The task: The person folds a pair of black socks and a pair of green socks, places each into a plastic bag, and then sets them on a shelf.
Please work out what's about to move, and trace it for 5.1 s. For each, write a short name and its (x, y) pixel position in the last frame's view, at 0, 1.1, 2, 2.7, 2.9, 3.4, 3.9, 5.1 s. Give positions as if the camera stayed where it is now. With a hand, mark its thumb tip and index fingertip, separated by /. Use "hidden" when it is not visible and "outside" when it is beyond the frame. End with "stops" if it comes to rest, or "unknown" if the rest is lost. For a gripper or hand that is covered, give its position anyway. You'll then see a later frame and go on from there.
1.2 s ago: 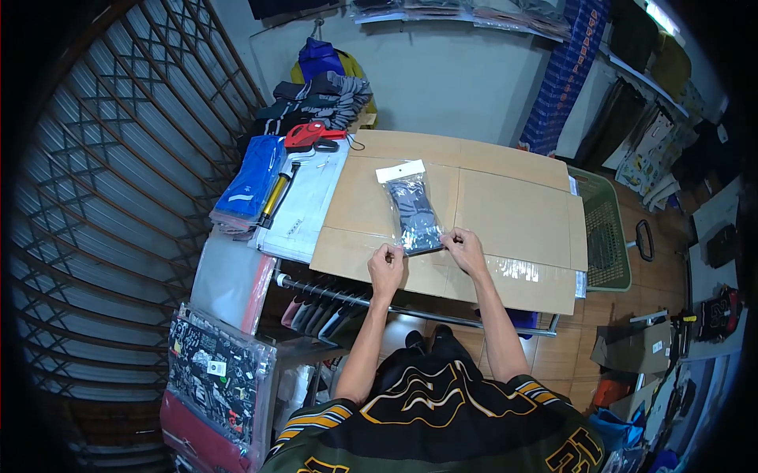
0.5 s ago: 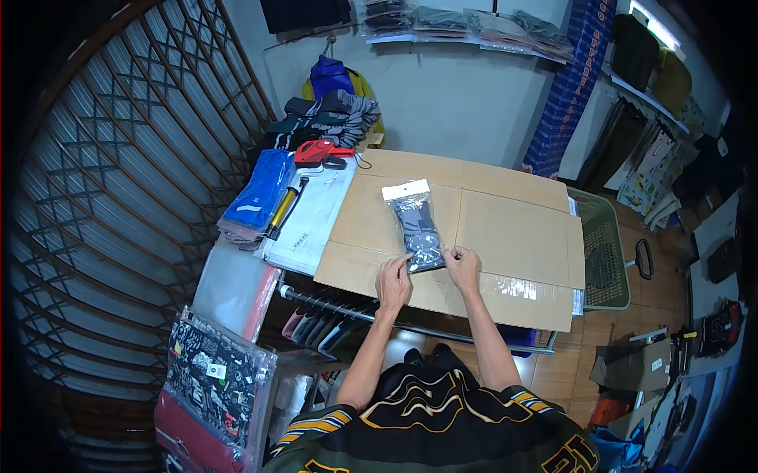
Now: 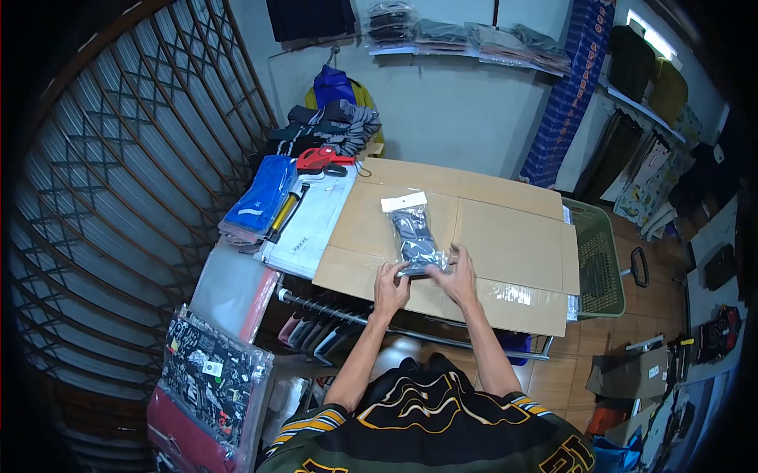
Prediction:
plastic bag of dark socks with white header: (412, 235) (450, 290) (450, 286) (449, 284) (450, 284) (449, 286) (447, 287) (356, 440)
left hand: (404, 276)/(407, 262) (417, 257)/(409, 255) (400, 248)/(394, 246) (401, 248)/(397, 244) (408, 249)/(405, 244) (408, 249)/(409, 245) (406, 251)/(407, 250) outside
right hand: (436, 265)/(446, 254) (425, 274)/(431, 253) (422, 276)/(424, 255) (423, 276)/(424, 254) (423, 276)/(424, 254) (422, 277)/(424, 254) (423, 277)/(423, 256) (363, 410)/(351, 392)

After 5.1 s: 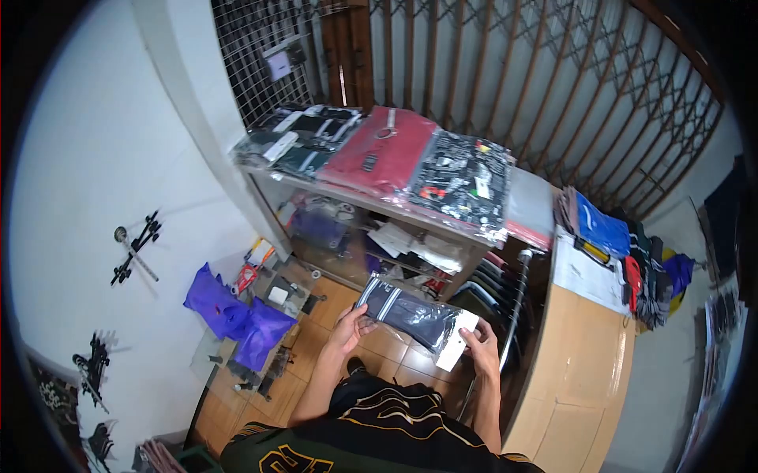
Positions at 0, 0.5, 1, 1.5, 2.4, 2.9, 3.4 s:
plastic bag of dark socks with white header: (417, 319) (347, 243) (316, 224) (294, 178) (297, 148) stops
left hand: (363, 305)/(370, 303) (301, 277)/(311, 272) (292, 272)/(296, 256) (301, 190)/(300, 184) (295, 153)/(288, 153) (298, 143)/(295, 131) (280, 141)/(279, 133)
right hand: (460, 330)/(470, 319) (332, 279)/(358, 256) (304, 262)/(310, 225) (320, 182)/(343, 155) (327, 144)/(353, 121) (325, 143)/(354, 124) (310, 143)/(333, 120)

